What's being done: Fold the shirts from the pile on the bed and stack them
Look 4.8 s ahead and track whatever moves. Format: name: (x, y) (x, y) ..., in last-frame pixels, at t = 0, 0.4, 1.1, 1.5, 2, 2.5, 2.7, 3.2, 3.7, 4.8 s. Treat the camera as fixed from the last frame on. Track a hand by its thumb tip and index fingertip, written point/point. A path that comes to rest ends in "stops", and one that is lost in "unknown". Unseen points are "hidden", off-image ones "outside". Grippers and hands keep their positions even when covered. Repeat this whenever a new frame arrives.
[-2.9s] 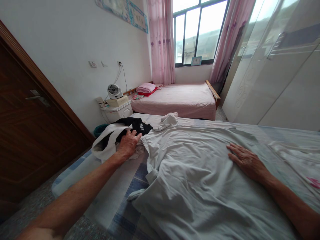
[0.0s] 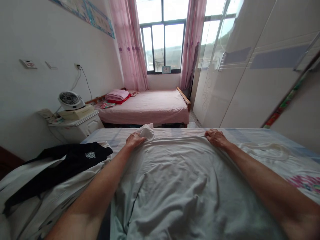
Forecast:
pale green shirt with lace sleeves: (178, 183) (179, 184) (186, 217) (184, 210) (192, 209) (173, 193) (173, 189) (171, 194) (169, 196) (170, 188)
left hand: (145, 139)/(142, 139) (147, 136)/(146, 136) (129, 173)/(129, 174) (132, 164)/(131, 161) (118, 142)/(115, 142) (124, 147)/(123, 147) (126, 162)/(120, 167) (118, 161)/(116, 157) (114, 154)/(116, 149) (126, 140)/(128, 136)
right hand: (208, 136)/(204, 136) (209, 137)/(205, 135) (248, 180)/(239, 177) (224, 157)/(223, 152) (243, 136)/(244, 133) (208, 141)/(207, 134) (191, 158)/(189, 148) (187, 165)/(184, 158) (188, 165)/(185, 157) (102, 201)/(104, 201)

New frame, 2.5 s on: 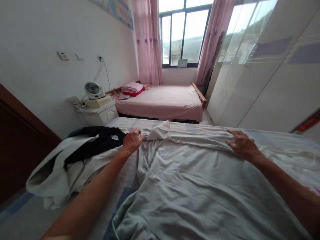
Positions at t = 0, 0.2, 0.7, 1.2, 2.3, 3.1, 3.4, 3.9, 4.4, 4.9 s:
left hand: (143, 135)/(141, 134) (144, 147)/(138, 151) (137, 146)/(135, 142) (134, 139)/(136, 135) (144, 128)/(146, 125) (155, 131)/(154, 134) (158, 130)/(159, 128) (157, 139)/(160, 129) (149, 134)/(155, 132) (143, 141)/(147, 142)
right hand: (226, 138)/(225, 131) (207, 152)/(204, 143) (202, 158)/(198, 151) (202, 158)/(200, 151) (129, 174)/(130, 174) (233, 153)/(229, 147) (238, 150)/(233, 148) (246, 153)/(241, 150) (230, 145)/(227, 139) (179, 140)/(177, 139)

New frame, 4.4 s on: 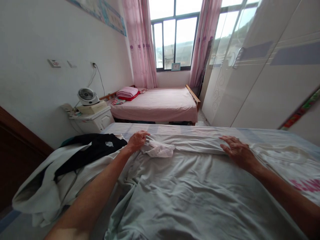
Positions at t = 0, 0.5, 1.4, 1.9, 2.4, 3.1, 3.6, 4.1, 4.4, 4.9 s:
pale green shirt with lace sleeves: (182, 185) (180, 185) (180, 185) (181, 186) (180, 185) (181, 184) (185, 182) (185, 183) (185, 179) (184, 178)
left hand: (144, 139)/(150, 137) (138, 146)/(143, 146) (142, 151)/(150, 144) (144, 154)/(147, 152) (148, 139)/(149, 141) (153, 138)/(156, 136) (154, 144)/(153, 138) (208, 161)/(206, 152) (219, 166)/(214, 153) (218, 169)/(218, 160)
right hand: (223, 145)/(220, 139) (174, 143)/(172, 142) (175, 139)/(176, 136) (175, 176)/(171, 178) (181, 137)/(181, 138) (185, 144)/(182, 137) (239, 140)/(235, 141) (230, 139)/(231, 142) (228, 142)/(228, 143) (227, 138)/(227, 135)

